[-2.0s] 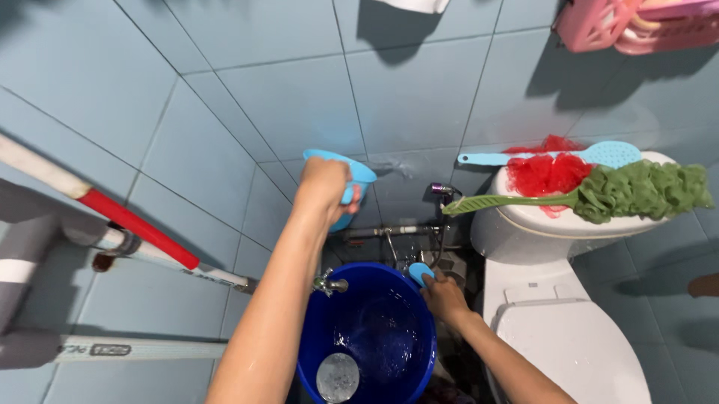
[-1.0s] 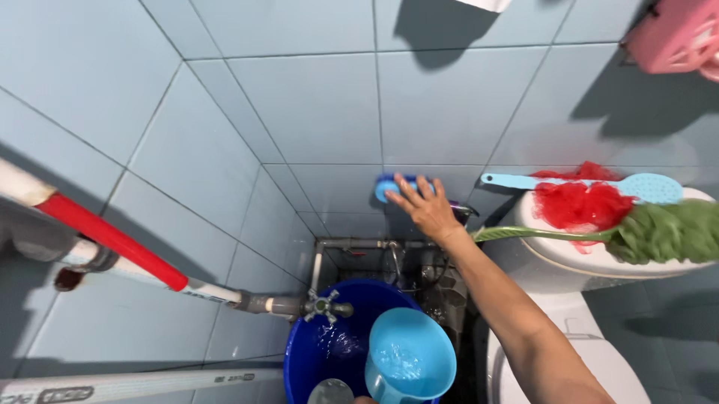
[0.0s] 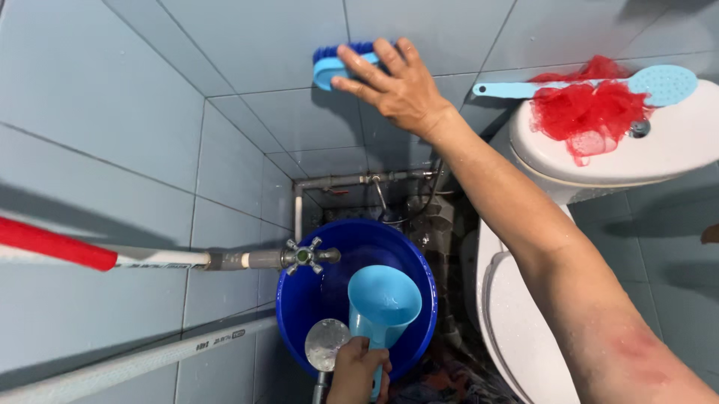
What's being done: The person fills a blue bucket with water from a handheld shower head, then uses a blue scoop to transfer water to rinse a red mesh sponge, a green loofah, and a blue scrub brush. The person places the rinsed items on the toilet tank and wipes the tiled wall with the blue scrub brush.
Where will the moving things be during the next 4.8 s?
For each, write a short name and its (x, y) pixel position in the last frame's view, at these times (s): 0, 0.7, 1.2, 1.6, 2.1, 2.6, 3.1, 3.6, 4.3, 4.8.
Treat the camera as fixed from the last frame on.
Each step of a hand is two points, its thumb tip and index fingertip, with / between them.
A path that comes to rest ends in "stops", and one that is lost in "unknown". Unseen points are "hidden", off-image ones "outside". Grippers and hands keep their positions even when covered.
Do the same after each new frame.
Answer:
light blue plastic water scoop: (383, 305) (387, 303) (359, 310) (364, 284) (340, 211) (351, 187) (384, 247) (425, 360) (388, 389) (402, 391)
blue scrub brush: (346, 66) (242, 108) (300, 164) (396, 181) (384, 191) (399, 182) (673, 248) outside hidden hidden
left hand: (384, 355)/(384, 353) (382, 315)/(385, 317) (382, 309)/(387, 311) (382, 301)/(384, 304) (411, 253)/(392, 250) (403, 264)/(382, 250) (435, 325)/(417, 311) outside (410, 403)/(399, 402) unknown
right hand: (365, 76)/(331, 72) (279, 122)/(249, 115) (324, 172)/(315, 166) (405, 196)/(402, 175) (393, 183)/(380, 184) (398, 200)/(399, 179) (623, 221)/(656, 204) outside/(695, 156) (422, 301)/(421, 306) (410, 288)/(409, 292)

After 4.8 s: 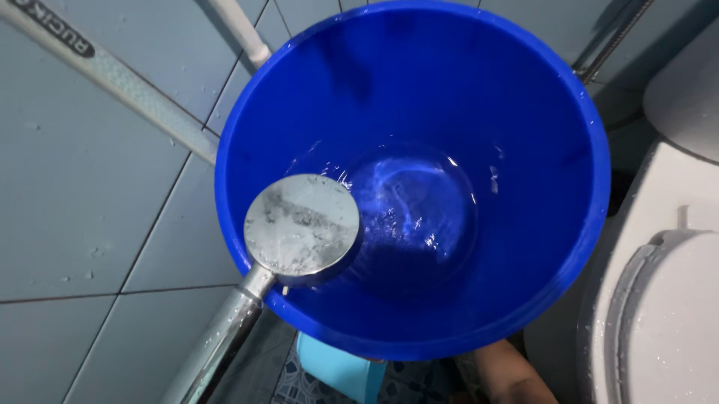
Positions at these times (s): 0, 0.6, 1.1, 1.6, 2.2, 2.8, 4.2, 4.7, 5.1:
light blue plastic water scoop: outside outside outside outside outside (600, 399) (371, 212) outside hidden
green loofah with long handle: hidden (559, 320) hidden outside outside outside outside (718, 249) (699, 209)
right hand: (445, 283)/(441, 288) (603, 313)/(597, 320) unknown

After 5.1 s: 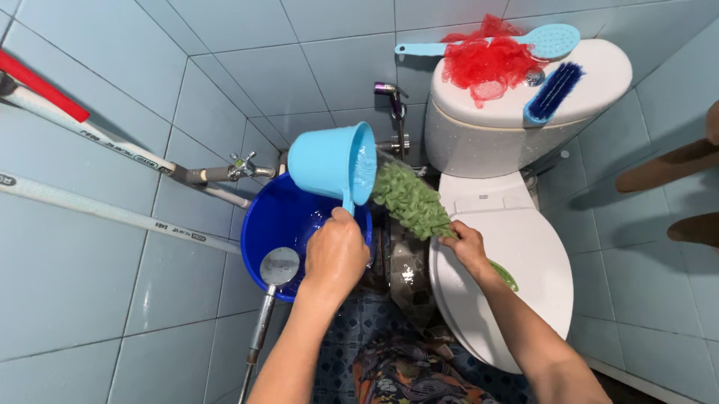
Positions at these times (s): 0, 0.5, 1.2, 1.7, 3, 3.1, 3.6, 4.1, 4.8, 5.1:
light blue plastic water scoop: (334, 164) (346, 161) (321, 143) (303, 190) (321, 171) (327, 164) (340, 158) (296, 192) (318, 221) (329, 228)
green loofah with long handle: (413, 203) (406, 185) (401, 188) (413, 193) (407, 204) (406, 203) (403, 190) (397, 167) (413, 199) (421, 202)
left hand: (353, 234)/(343, 229) (363, 235)/(355, 233) (346, 230)/(337, 214) (324, 255)/(317, 248) (337, 239)/(329, 238) (346, 246)/(336, 234) (355, 257)/(344, 227) (332, 261)/(323, 264) (348, 285)/(341, 289) (354, 292)/(347, 295)
right hand: (442, 241)/(451, 240) (426, 217)/(435, 214) (432, 221)/(435, 219) (447, 231)/(440, 234) (449, 243)/(433, 245) (447, 244)/(431, 244) (434, 225)/(424, 227) (436, 210)/(436, 196) (449, 233)/(450, 228) (454, 230)/(455, 229)

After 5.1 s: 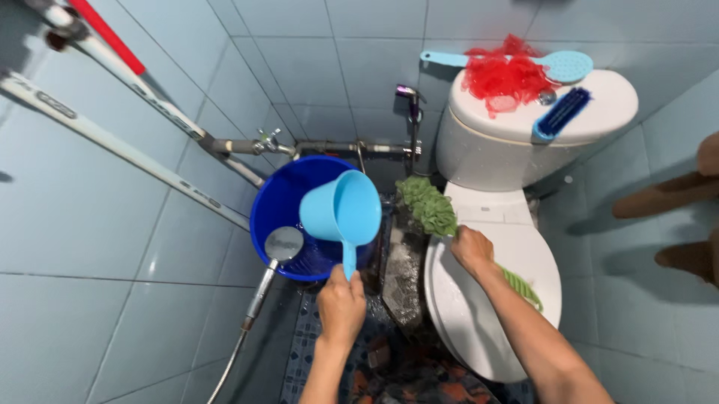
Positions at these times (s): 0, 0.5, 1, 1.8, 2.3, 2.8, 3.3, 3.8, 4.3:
light blue plastic water scoop: (342, 211) (354, 214) (354, 214) (352, 211) (334, 218) (336, 214) (336, 195) (323, 196) (362, 193)
green loofah with long handle: (429, 208) (435, 206) (449, 202) (451, 206) (444, 207) (442, 193) (437, 196) (438, 189) (420, 190)
left hand: (355, 274)/(348, 276) (362, 276)/(355, 279) (356, 281)/(353, 277) (342, 273)/(352, 276) (336, 244)/(341, 253) (330, 231)/(335, 232) (331, 237)/(335, 232) (347, 253)/(342, 252) (419, 233)/(418, 233)
right hand: (456, 239)/(457, 239) (462, 244)/(464, 237) (471, 248)/(471, 241) (471, 252)/(470, 242) (465, 252)/(461, 243) (457, 242)/(452, 231) (455, 246)/(450, 234) (455, 240)/(450, 231) (427, 206)/(421, 211)

